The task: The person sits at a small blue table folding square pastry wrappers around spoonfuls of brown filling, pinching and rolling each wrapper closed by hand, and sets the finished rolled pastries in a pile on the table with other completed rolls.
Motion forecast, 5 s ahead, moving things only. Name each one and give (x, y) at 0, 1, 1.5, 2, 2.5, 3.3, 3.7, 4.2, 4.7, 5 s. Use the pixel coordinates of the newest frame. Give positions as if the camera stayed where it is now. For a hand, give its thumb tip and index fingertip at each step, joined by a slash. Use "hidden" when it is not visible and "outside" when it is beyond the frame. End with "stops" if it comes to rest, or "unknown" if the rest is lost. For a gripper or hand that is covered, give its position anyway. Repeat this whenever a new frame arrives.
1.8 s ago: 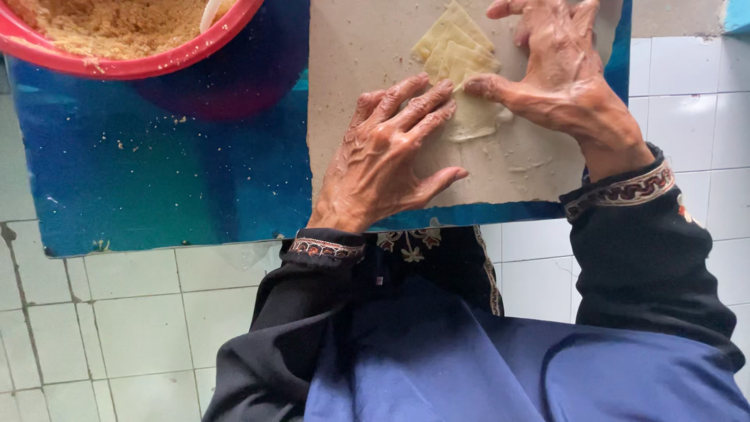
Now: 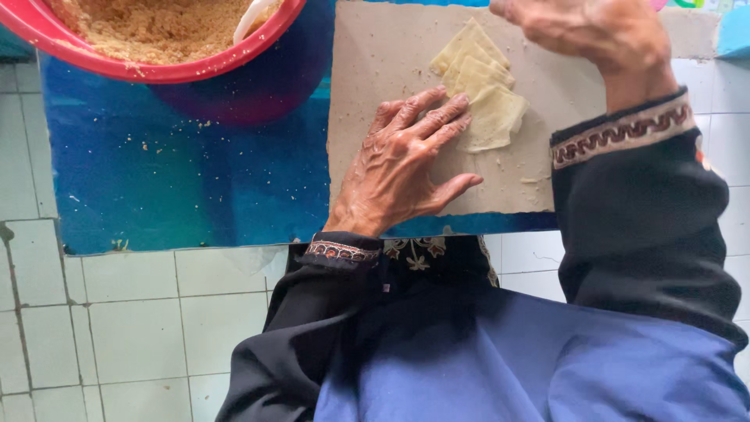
pale pastry wrapper: (492, 118) (492, 118) (492, 118) (493, 93) (540, 34) (427, 155) (402, 114) (397, 193) (401, 196) (391, 182)
left hand: (476, 180)/(465, 118) (469, 197)/(470, 113) (457, 168)/(461, 84) (457, 179)/(471, 86) (457, 157)/(440, 59) (411, 133)/(405, 123) (370, 120)/(367, 112) (360, 207)/(346, 194) (371, 223)/(364, 208) (372, 204)/(362, 200)

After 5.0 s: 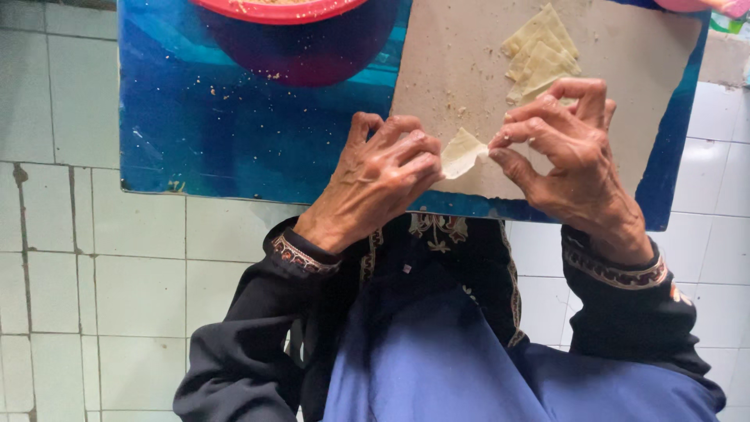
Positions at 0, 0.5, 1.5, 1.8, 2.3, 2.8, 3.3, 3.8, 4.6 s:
pale pastry wrapper: (462, 154) (446, 128) (441, 123) stops
white plastic spoon: hidden hidden outside outside outside outside outside (486, 89) (477, 141)
left hand: (441, 173)/(434, 167) (403, 150)/(412, 135) (409, 121)/(396, 37) (400, 108)/(374, 7) (397, 110)/(374, 15) (410, 133)/(404, 69) (412, 143)/(407, 84) (407, 172)/(406, 125) (415, 178)/(411, 131)
right hand: (491, 152)/(501, 143) (471, 151)/(480, 145) outside outside outside outside outside (521, 87)/(514, 77) (514, 150)/(497, 142)

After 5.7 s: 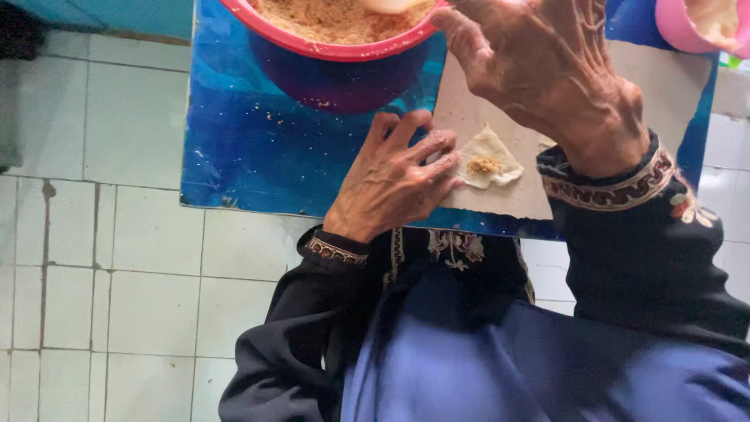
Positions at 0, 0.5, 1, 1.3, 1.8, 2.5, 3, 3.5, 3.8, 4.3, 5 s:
pale pastry wrapper: (486, 162) (485, 165) (496, 166) (498, 166) (500, 164) (497, 161) (496, 160) (495, 155) (497, 156) (499, 153) (497, 150)
left hand: (455, 183)/(452, 159) (455, 189)/(454, 163) (473, 183)/(478, 173) (479, 181)/(489, 164) (488, 182)/(495, 152) (487, 182)/(487, 172) (483, 187)/(488, 181) (481, 189)/(494, 176) (472, 188)/(498, 173) (489, 181)/(495, 166) (487, 180)/(496, 162)
right hand: (462, 32)/(453, 15) (528, 178)/(538, 174) (530, 182)/(539, 179) (517, 181)/(528, 171) (517, 179)/(526, 158) (501, 180)/(517, 157) (509, 184)/(512, 175) (493, 194)/(502, 175) (494, 197)/(503, 171) (510, 178)/(506, 167) (498, 175)/(509, 165)

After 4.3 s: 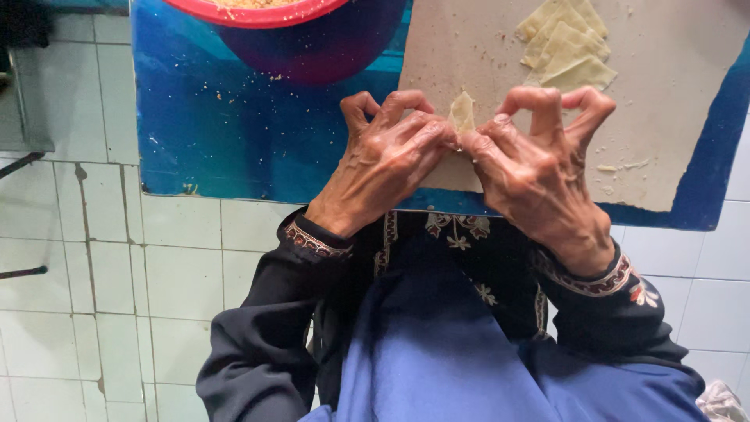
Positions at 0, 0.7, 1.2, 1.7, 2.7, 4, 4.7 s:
pale pastry wrapper: (462, 118) (462, 114) (463, 115) (462, 108) (465, 104) (461, 62) hidden
left hand: (449, 152)/(453, 134) (448, 150)/(455, 130) (451, 146)/(450, 132) (450, 132)/(451, 118) (445, 120)/(452, 102) (444, 100)/(454, 22) (411, 93)/(415, 42)
right hand: (473, 147)/(466, 135) (462, 143)/(473, 132) (470, 133)/(473, 126) (472, 130)/(473, 122) (480, 122)/(479, 118) (580, 125)/(582, 107) (571, 114)/(574, 98)

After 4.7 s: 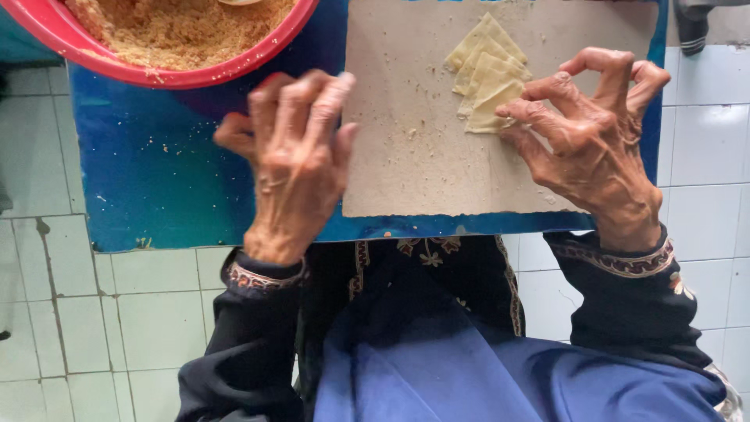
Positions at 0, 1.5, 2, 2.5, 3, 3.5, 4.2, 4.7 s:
pale pastry wrapper: (496, 108) (498, 80) (524, 18) (494, 16) (426, 155) stops
white plastic spoon: (240, 2) hidden hidden hidden hidden outside outside outside
left hand: (354, 129)/(348, 82) (477, 158)/(484, 93) (478, 163)/(474, 103) (455, 164)/(452, 92) (390, 179)/(386, 177) (364, 164)/(373, 150) (368, 157)/(361, 132) (373, 160)/(362, 133)
right hand: (512, 133)/(511, 118) (534, 69)/(528, 62) (579, 17)/(570, 13) (520, 15)/(518, 11) (445, 183)/(440, 171) outside outside outside

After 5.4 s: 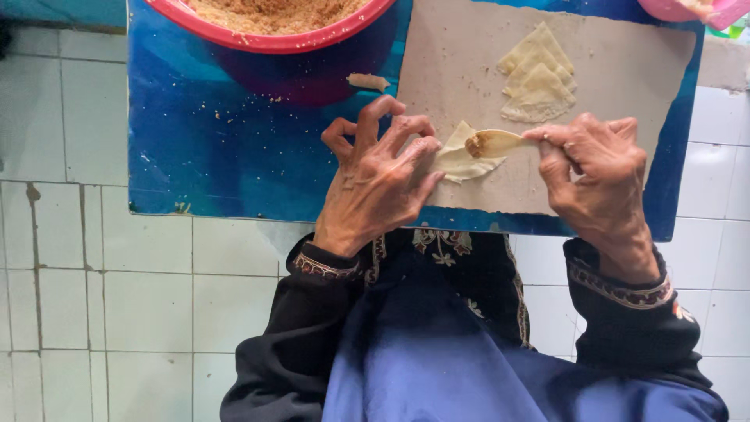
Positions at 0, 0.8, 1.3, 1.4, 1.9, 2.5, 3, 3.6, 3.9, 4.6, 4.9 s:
white plastic spoon: (509, 141) (501, 158) (525, 145) (536, 126) (330, 12) (330, 12) hidden hidden hidden hidden hidden
left hand: (441, 180)/(436, 153) (443, 181)/(438, 155) (442, 187)/(435, 159) (440, 186)/(435, 158) (439, 179)/(430, 165) (439, 179)/(439, 175) (449, 172)/(452, 167) (466, 164)/(467, 152) (467, 169)/(472, 169) (465, 176)/(468, 162) (463, 175)/(474, 166)
right hand: (544, 141)/(531, 141) (549, 169)/(518, 158) (557, 152)/(542, 148) (582, 135)/(565, 129) (425, 37)/(422, 13) (506, 169)/(516, 165) (495, 170)/(506, 162) (487, 174)/(501, 153) (483, 175)/(501, 153) (488, 175)/(489, 162) (488, 174)/(489, 162)

